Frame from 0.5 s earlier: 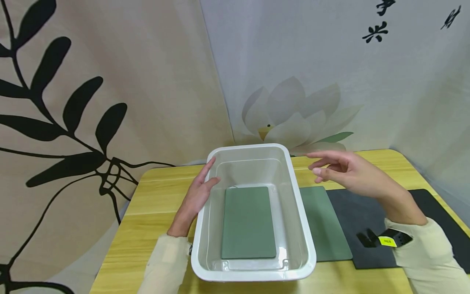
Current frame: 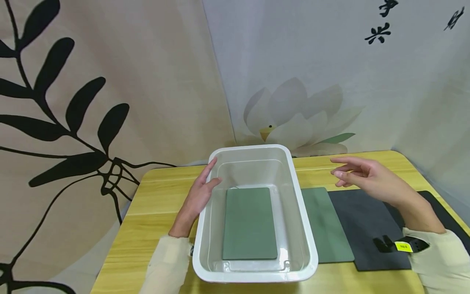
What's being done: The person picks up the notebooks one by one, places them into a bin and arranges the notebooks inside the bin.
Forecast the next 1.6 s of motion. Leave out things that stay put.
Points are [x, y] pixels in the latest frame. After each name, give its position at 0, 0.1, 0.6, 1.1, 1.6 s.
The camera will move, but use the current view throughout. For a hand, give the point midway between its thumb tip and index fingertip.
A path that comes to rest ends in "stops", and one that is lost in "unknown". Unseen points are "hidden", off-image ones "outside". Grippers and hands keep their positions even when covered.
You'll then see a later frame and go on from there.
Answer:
right hand: [329, 169] [333, 169] [366, 176] [387, 185] [417, 189]

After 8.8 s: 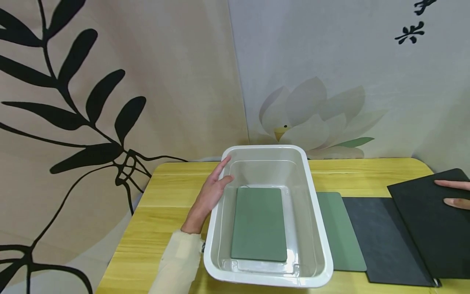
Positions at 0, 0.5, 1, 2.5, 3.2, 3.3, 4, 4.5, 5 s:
black notebook: hidden hidden hidden [418, 201] [410, 197] [408, 196] [400, 191] [397, 187] [396, 180]

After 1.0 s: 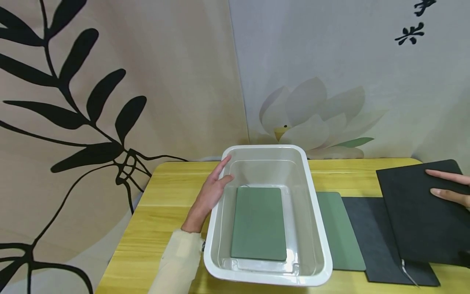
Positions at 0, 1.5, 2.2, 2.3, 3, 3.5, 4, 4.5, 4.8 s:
black notebook: hidden [417, 202] [409, 197] [407, 196] [399, 191] [396, 187] [395, 180] [396, 173] [395, 170]

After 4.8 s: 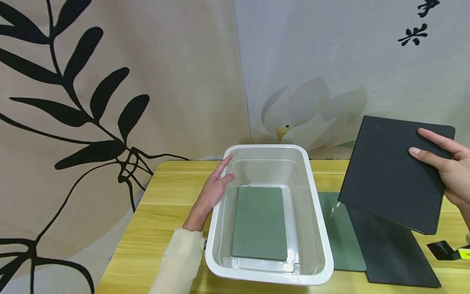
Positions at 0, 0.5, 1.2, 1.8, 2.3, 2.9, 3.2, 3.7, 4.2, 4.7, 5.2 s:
black notebook: [397, 171] [394, 166] [382, 162] [367, 159] [349, 160] [329, 164] [322, 166] [314, 166] [302, 173] [289, 182] [280, 189]
right hand: [409, 138] [408, 133] [398, 127] [380, 123] [357, 125] [335, 129] [327, 130] [316, 132] [301, 139] [285, 149] [275, 155]

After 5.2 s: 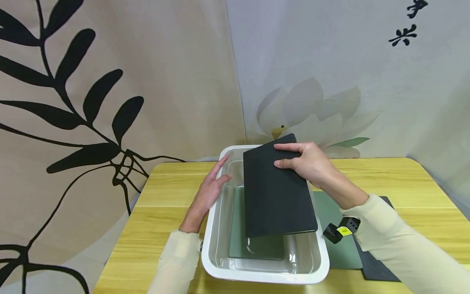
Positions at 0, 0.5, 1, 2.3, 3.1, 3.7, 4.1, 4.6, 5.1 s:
black notebook: [275, 189] [266, 191] [256, 194] [249, 203] [249, 206] [250, 210] [250, 212] stops
right hand: [270, 155] [260, 159] [252, 161] [244, 172] [242, 176] [243, 180] stops

